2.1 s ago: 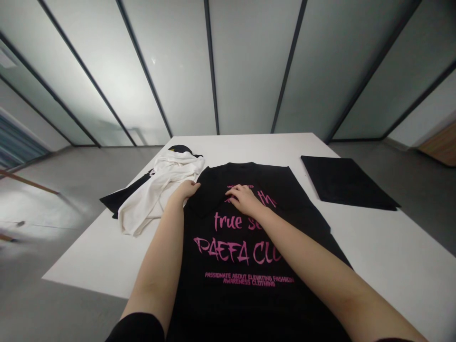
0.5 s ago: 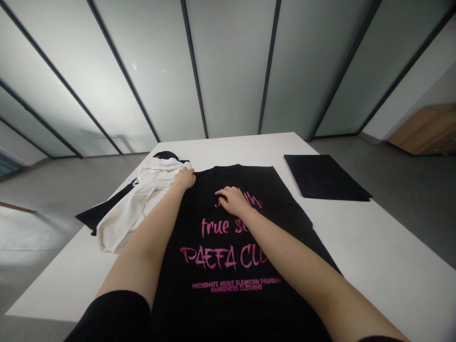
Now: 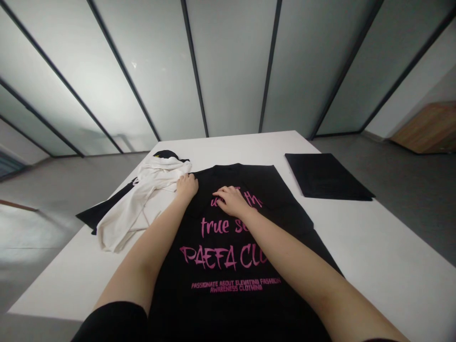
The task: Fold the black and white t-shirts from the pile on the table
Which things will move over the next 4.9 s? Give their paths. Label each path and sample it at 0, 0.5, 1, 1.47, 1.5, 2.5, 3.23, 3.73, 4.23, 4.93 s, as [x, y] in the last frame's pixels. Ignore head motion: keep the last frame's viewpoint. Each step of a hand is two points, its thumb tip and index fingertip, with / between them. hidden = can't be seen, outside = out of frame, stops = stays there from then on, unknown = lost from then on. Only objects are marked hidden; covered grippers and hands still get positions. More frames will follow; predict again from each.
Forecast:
black t-shirt with pink lettering: [231, 245] [231, 246] [231, 246] [231, 246] [231, 246] [234, 245] [232, 246] [233, 245] [232, 222] [229, 210]
left hand: [195, 180]/[193, 178] [192, 180]/[187, 176] [184, 176]/[181, 176] [196, 177]/[188, 176] [199, 178]/[190, 177] [209, 196]/[206, 184] [177, 192]/[175, 195] [183, 180]/[181, 183] unknown
right hand: [218, 201]/[212, 196] [217, 202]/[212, 197] [218, 201]/[213, 198] [219, 200]/[214, 198] [219, 200]/[214, 198] [257, 175]/[258, 170] [266, 187]/[265, 182] [270, 178]/[274, 180] [266, 161]/[269, 159] [263, 185]/[268, 176]

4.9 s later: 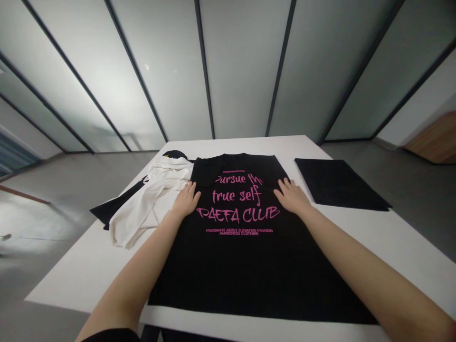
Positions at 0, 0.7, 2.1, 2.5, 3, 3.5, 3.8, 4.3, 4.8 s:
left hand: [199, 193]/[196, 184] [212, 197]/[207, 189] [184, 204]/[179, 202] [183, 203]/[179, 200] [197, 213]/[197, 201] [245, 200]/[240, 192] [268, 186]/[266, 184] [272, 200]/[269, 191] [277, 192]/[277, 186]
right hand: [274, 190]/[278, 180] [252, 195]/[256, 186] [305, 205]/[305, 201] [301, 204]/[306, 201] [313, 205]/[307, 197] [282, 227]/[274, 212] [292, 217]/[286, 207] [301, 211]/[302, 207] [280, 220]/[275, 206]

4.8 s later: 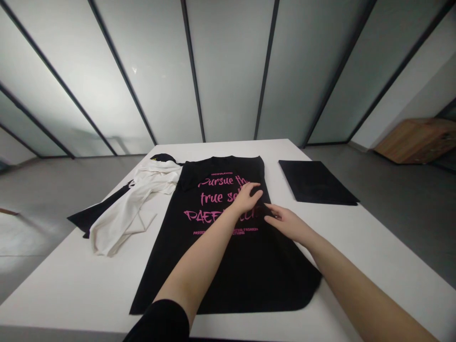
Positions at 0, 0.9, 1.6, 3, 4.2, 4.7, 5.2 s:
black t-shirt with pink lettering: [224, 215] [215, 216] stops
left hand: [260, 191]/[261, 186] [232, 180]/[233, 179] [230, 187]/[229, 182] [233, 190]/[229, 182] [227, 188]/[232, 185] [232, 191]/[232, 184] [226, 184]/[227, 181]
right hand: [263, 217]/[259, 204] [250, 265]/[234, 246] [247, 265]/[240, 272] [265, 223]/[258, 218] [236, 199]/[238, 189] [246, 191]/[247, 183] [231, 194]/[233, 184]

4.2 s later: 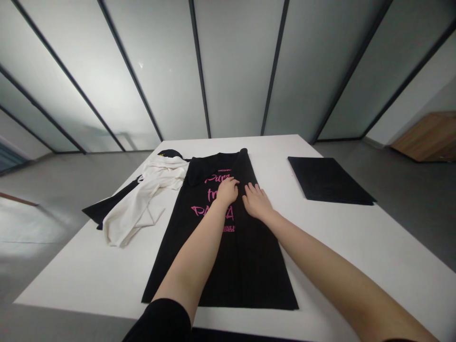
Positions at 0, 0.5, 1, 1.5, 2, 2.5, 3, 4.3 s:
left hand: [234, 185]/[240, 181] [239, 188]/[239, 180] [233, 180]/[234, 177] [234, 184]/[233, 178] [245, 187]/[240, 181] [244, 182]/[240, 175] [239, 174]/[235, 170] [232, 185]/[234, 181]
right hand: [243, 196]/[245, 186] [254, 188]/[255, 180] [239, 190]/[241, 180] [238, 238]/[231, 214] [245, 229]/[237, 222] [237, 221]/[238, 203] [232, 197]/[235, 185] [249, 303]/[232, 249]

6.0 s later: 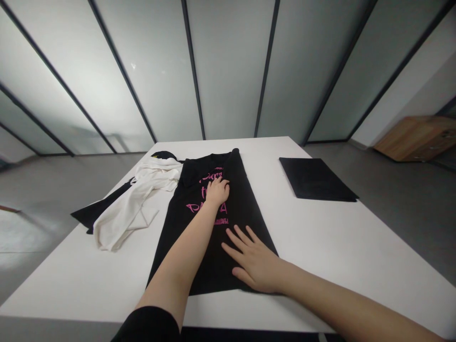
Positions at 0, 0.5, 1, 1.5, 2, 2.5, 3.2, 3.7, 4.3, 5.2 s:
black t-shirt with pink lettering: [214, 208] [215, 208] [216, 208] [221, 219] [223, 233] stops
left hand: [227, 185]/[229, 183] [242, 189]/[244, 187] [254, 207]/[252, 195] [260, 238]/[260, 218] [263, 253]/[257, 238] stops
right hand: [233, 274]/[220, 247] [257, 217]/[252, 209] [259, 238]/[254, 235] [266, 288]/[264, 288] [249, 237]/[250, 248] [235, 201]/[236, 188] [239, 175]/[245, 168] [248, 169]/[248, 167] [245, 172]/[251, 170] [235, 187]/[239, 178]

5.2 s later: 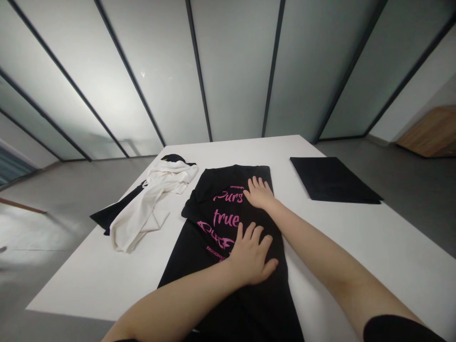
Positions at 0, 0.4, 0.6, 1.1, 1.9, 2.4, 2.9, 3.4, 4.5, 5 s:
black t-shirt with pink lettering: [232, 237] [232, 238] [232, 237] [233, 239] [233, 233] [234, 222] stops
left hand: [279, 262]/[271, 239] [279, 262]/[271, 239] [278, 262]/[271, 239] [278, 262]/[271, 239] [277, 249]/[271, 228] [278, 226]/[271, 208] [268, 221]/[263, 212] [248, 208]/[252, 206] [256, 207]/[257, 208] [249, 208]/[255, 209]
right hand: [245, 189]/[249, 179] [244, 180]/[253, 171] [245, 175]/[254, 169] [261, 171]/[258, 168] [262, 178]/[261, 176] [260, 168]/[258, 167] [259, 177]/[259, 173] [254, 217]/[254, 203] [243, 240]/[247, 216] [241, 276]/[234, 243]

